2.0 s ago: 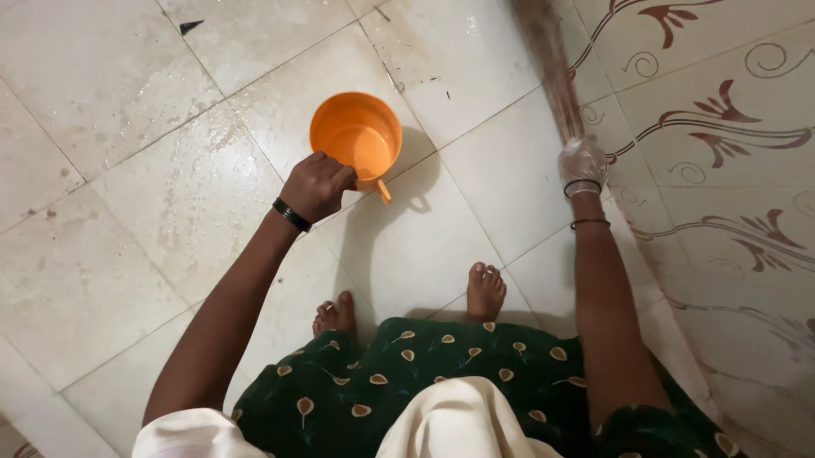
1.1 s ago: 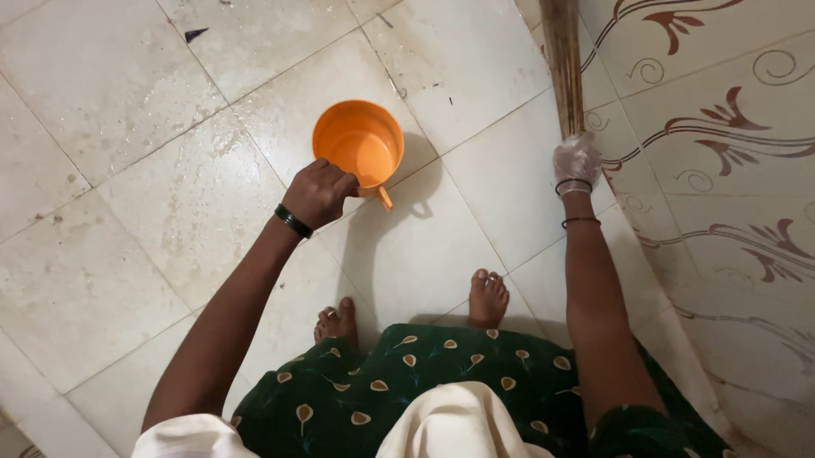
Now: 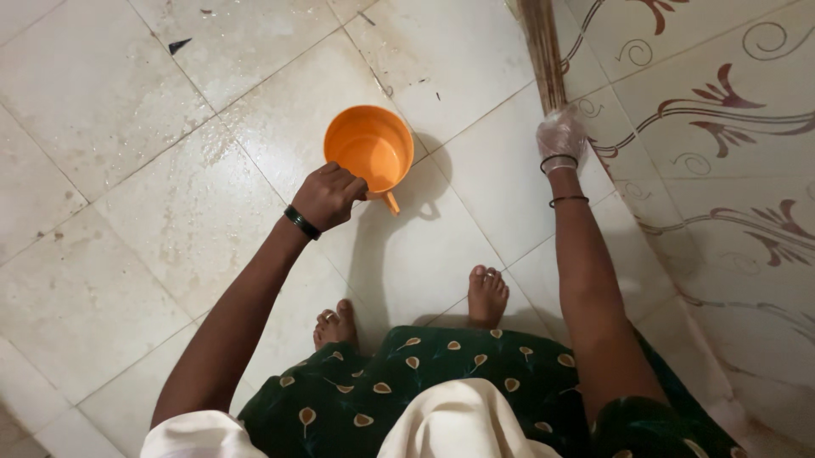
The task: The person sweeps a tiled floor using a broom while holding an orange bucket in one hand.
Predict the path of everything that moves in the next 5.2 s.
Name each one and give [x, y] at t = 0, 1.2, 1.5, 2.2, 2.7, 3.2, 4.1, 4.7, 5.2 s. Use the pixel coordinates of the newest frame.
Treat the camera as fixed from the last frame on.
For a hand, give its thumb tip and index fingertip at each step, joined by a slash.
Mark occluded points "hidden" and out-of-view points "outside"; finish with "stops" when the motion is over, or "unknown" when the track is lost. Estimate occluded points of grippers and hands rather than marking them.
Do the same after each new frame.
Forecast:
orange plastic mug-style bucket: [368, 149] [422, 127] [414, 124] [413, 123] [412, 126] [415, 120] [421, 121] stops
stick broom with blue handle: [549, 79] [563, 107] [561, 87] [558, 105] [560, 88] [557, 85] [548, 74] [553, 110] [566, 135]
left hand: [362, 190]/[357, 192] [405, 168]/[403, 168] [402, 164]/[401, 165] [398, 161]/[400, 163] [399, 165]/[397, 168] [401, 161]/[400, 161] [411, 162]/[409, 159] stops
right hand: [550, 119]/[559, 116] [578, 139]/[587, 139] [568, 125]/[576, 124] [581, 136]/[590, 135] [566, 125]/[575, 121] [565, 123]/[572, 123] [557, 117]/[564, 115] [570, 151]/[584, 146] [584, 172]/[592, 171]

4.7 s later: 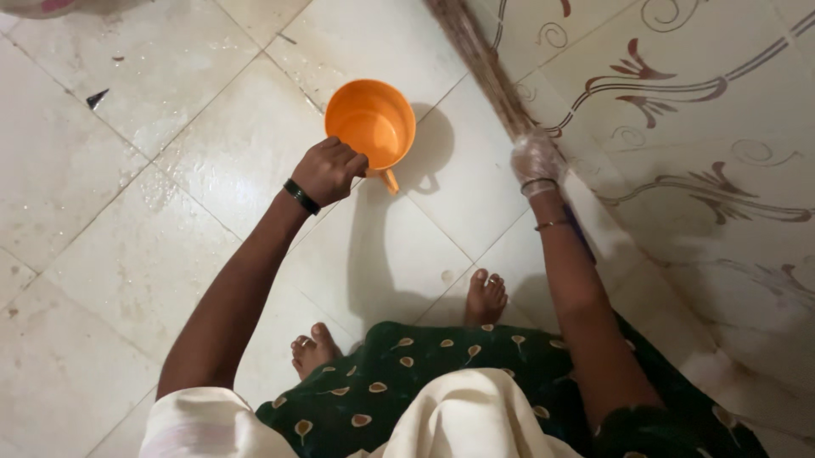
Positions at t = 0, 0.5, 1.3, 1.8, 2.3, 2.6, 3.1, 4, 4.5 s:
orange plastic mug-style bucket: [369, 125] [372, 130] [370, 135] [368, 142] [365, 145] [362, 145] [362, 145] [363, 148] [357, 155]
stick broom with blue handle: [504, 104] [520, 127] [534, 114] [503, 103] [499, 68] [491, 71] [504, 89] [464, 111] [442, 141]
left hand: [365, 170]/[361, 167] [363, 171]/[360, 171] [364, 179]/[357, 178] [360, 183]/[356, 182] [358, 188]/[353, 186] [356, 189]/[352, 188] [355, 190]/[350, 188] [354, 191]/[351, 190] [352, 197]/[347, 196]
right hand: [526, 141]/[539, 135] [543, 160]/[551, 158] [545, 151]/[553, 150] [523, 136]/[528, 138] [506, 97]/[516, 96] [500, 102]/[508, 97] [507, 122]/[517, 116] [480, 143]/[484, 143] [480, 170]/[486, 164]

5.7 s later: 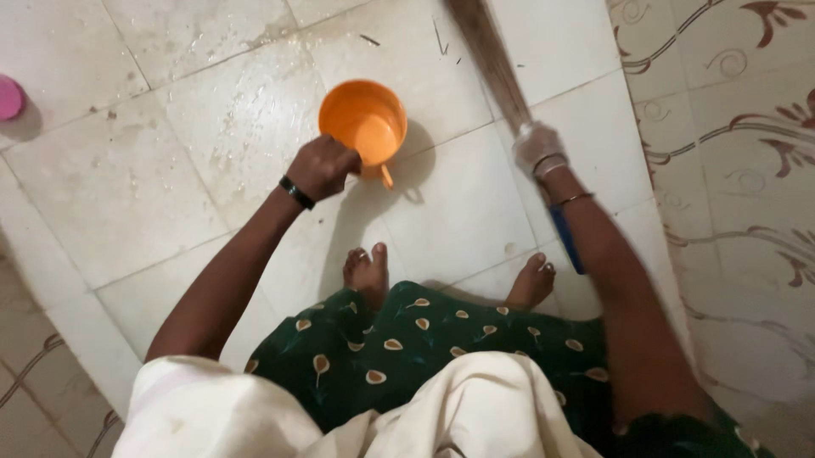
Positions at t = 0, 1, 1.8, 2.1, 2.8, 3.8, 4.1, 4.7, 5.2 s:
orange plastic mug-style bucket: [363, 122] [359, 153] [368, 145] [361, 114] [359, 97] [333, 118] [285, 133] [343, 97] [359, 79]
stick broom with blue handle: [509, 97] [567, 171] [545, 200] [528, 165] [536, 70] [531, 74] [542, 63] [496, 97] [504, 130]
left hand: [354, 164]/[351, 165] [352, 190]/[351, 194] [360, 177]/[355, 185] [362, 155]/[359, 161] [361, 136]/[361, 142] [309, 161]/[315, 162] [278, 184]/[291, 176] [327, 136]/[329, 131] [352, 97]/[342, 90]
right hand: [524, 133]/[530, 139] [579, 209]/[591, 197] [542, 236]/[549, 229] [538, 206]/[547, 199] [536, 119]/[541, 120] [548, 132]/[558, 128] [566, 97]/[576, 97] [510, 136]/[520, 136] [524, 166]/[535, 162]

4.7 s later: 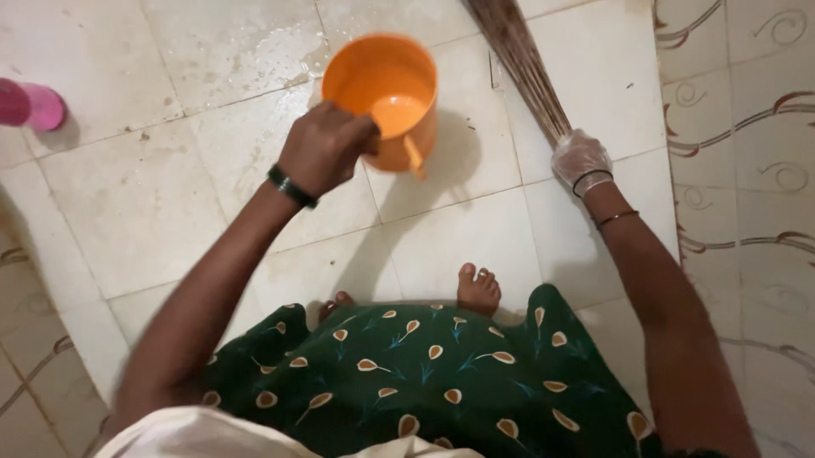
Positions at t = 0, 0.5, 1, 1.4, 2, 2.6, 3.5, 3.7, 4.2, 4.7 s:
orange plastic mug-style bucket: [383, 99] [402, 80] [400, 58] [394, 59] [417, 74] [417, 73] [441, 51] [448, 50] [452, 58] [451, 63]
stick broom with blue handle: [545, 104] [551, 140] [534, 138] [543, 128] [522, 134] [510, 131] [638, 119] [642, 118] [634, 118] [643, 115]
left hand: [363, 141]/[366, 136] [393, 100]/[383, 92] [394, 90]/[378, 82] [393, 97]/[381, 91] [403, 113]/[389, 102] [400, 113]/[386, 103] [430, 96]/[417, 84] [434, 93]/[421, 81] [437, 97]/[425, 85] [439, 103]/[428, 91]
right hand: [558, 148]/[568, 148] [570, 182]/[583, 178] [553, 186]/[562, 183] [558, 168]/[565, 169] [558, 163]/[566, 166] [555, 165]/[560, 166] [633, 160]/[642, 163] [626, 162]/[642, 162] [629, 168]/[645, 165] [632, 160]/[642, 162]

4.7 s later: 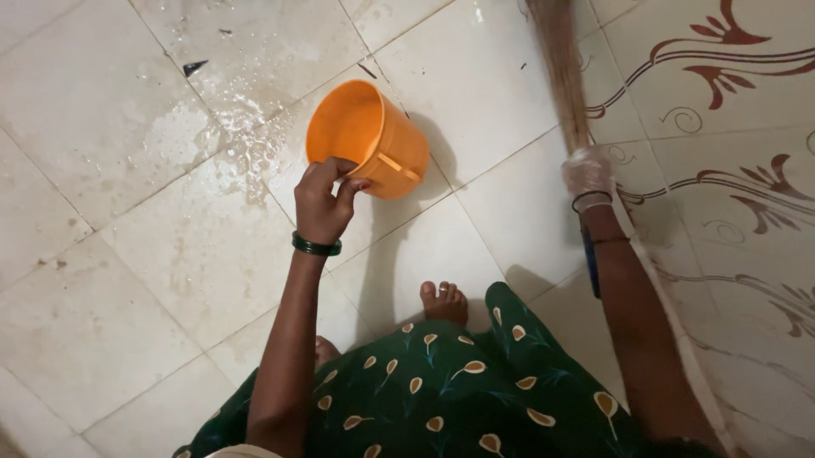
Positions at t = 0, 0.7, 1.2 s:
stick broom with blue handle: [573, 117] [550, 123] [547, 131]
right hand: [575, 160]/[585, 159] [556, 176]/[564, 175] [556, 180]/[561, 178]

